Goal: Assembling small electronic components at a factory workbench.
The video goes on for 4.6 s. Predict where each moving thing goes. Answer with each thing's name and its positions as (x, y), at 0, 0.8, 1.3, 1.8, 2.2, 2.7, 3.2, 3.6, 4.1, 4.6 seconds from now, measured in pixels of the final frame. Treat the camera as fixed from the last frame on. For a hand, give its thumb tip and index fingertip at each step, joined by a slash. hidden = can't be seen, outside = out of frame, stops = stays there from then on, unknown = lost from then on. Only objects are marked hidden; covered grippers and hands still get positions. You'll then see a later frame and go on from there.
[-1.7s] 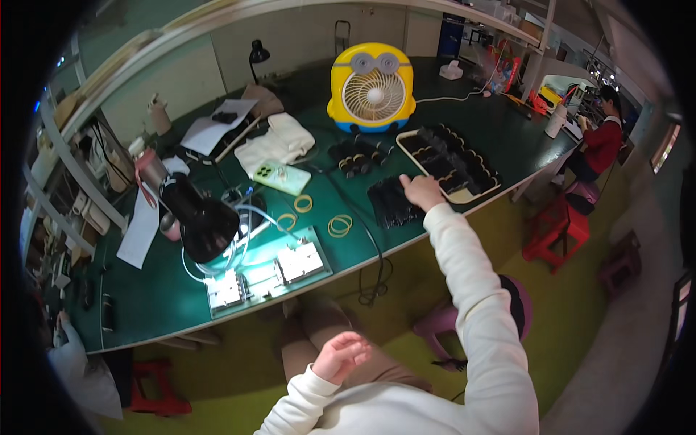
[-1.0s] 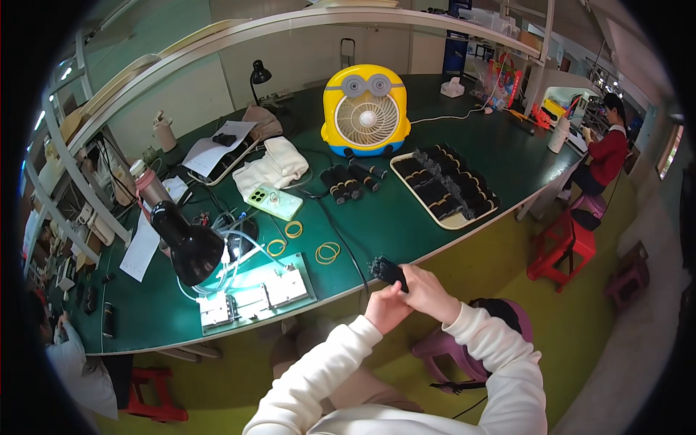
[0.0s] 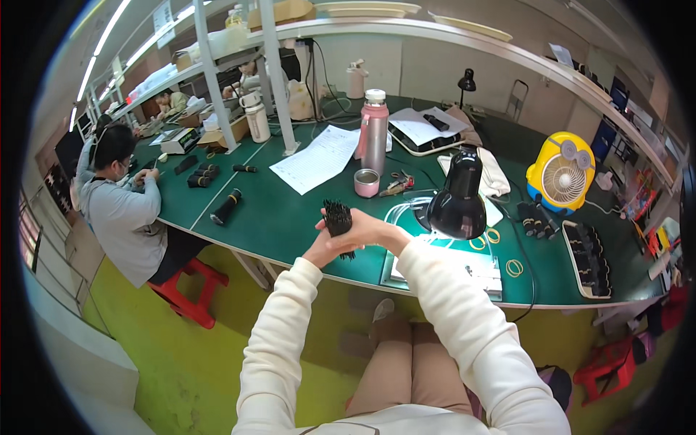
bundle of black wires: (339, 226) (346, 255) (350, 233) (309, 252) (340, 338) (472, 351) (439, 361) (409, 352) (423, 345) (404, 341)
yellow rubber band: (514, 268) (514, 268) (514, 268) (514, 268) (510, 267) (504, 345) (493, 335) (450, 364) (416, 350) hidden
left hand: (360, 247)/(358, 231) (359, 235)/(359, 226) (363, 248)/(358, 223) (307, 258)/(301, 253) (358, 340)/(348, 334) (489, 361)/(493, 350) (453, 372)/(453, 364) (426, 358)/(429, 341) (423, 358)/(421, 333) (404, 352)/(398, 335)
right hand: (333, 248)/(326, 216) (317, 226)/(314, 196) (335, 237)/(330, 221) (387, 312)/(387, 305) (515, 276)/(515, 274) (510, 344)/(508, 345) (551, 301)/(526, 297) (493, 364)/(479, 383) (447, 395)/(418, 368) (429, 364)/(424, 344)

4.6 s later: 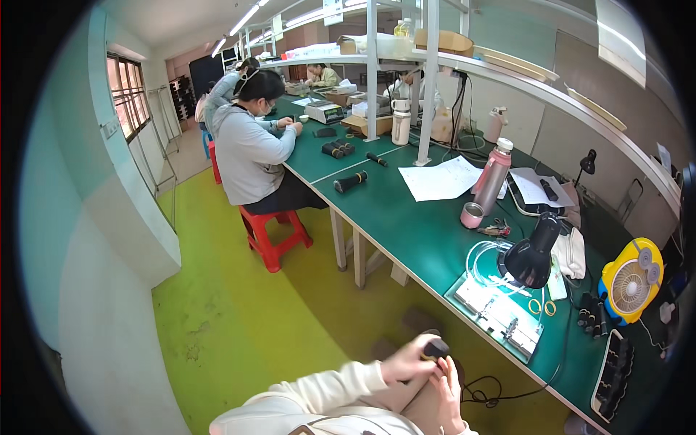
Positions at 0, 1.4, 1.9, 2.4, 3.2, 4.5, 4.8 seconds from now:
bundle of black wires: (435, 351) (357, 181) stops
bundle of black wires: (585, 313) (589, 309) (551, 353) (429, 383) (421, 359) (440, 413) (425, 419)
yellow rubber band: hidden hidden hidden hidden (442, 408) (555, 328) (555, 328)
left hand: (430, 359)/(434, 343) (382, 312)/(387, 304) (488, 377)/(492, 367) (457, 370)/(454, 380) (421, 338)/(423, 338) (443, 421)/(445, 420) (433, 426)/(434, 426)
right hand: (443, 378)/(449, 361) (590, 314)/(594, 317) (550, 363)/(549, 367) (437, 402)/(437, 396) (449, 411)/(449, 410) (452, 391)/(440, 390) (446, 389)/(443, 385)

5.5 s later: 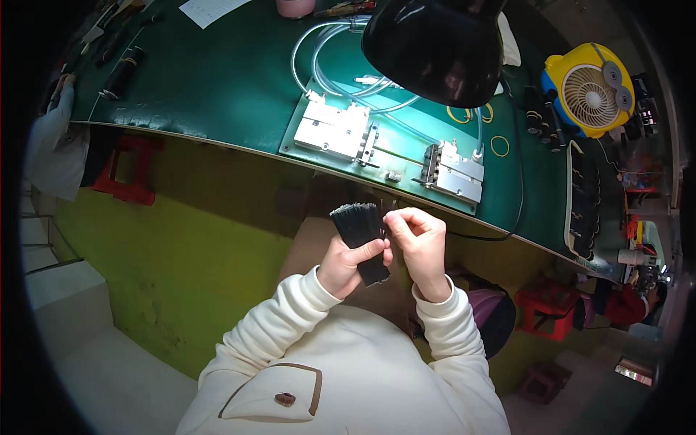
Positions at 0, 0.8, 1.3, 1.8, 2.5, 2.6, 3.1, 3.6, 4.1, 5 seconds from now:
bundle of black wires: (362, 240) (366, 214) (361, 256) (346, 262) (357, 285) (360, 287) (379, 278) (378, 266) (369, 227) (361, 217)
left hand: (382, 243)/(384, 234) (387, 216)/(389, 208) (383, 262)/(384, 259) (381, 283)/(381, 273) (379, 292)/(377, 276) (381, 288)/(381, 273) (398, 276)/(401, 264) (400, 273)/(400, 263) (393, 231)/(395, 219) (386, 222)/(386, 218)
right hand: (388, 216)/(384, 222) (396, 185)/(383, 188) (385, 251)/(376, 255) (383, 265)/(371, 269) (383, 279)/(370, 283) (383, 282)/(369, 285) (402, 269)/(389, 272) (403, 246)/(394, 249) (400, 199)/(388, 203) (397, 188)/(381, 194)

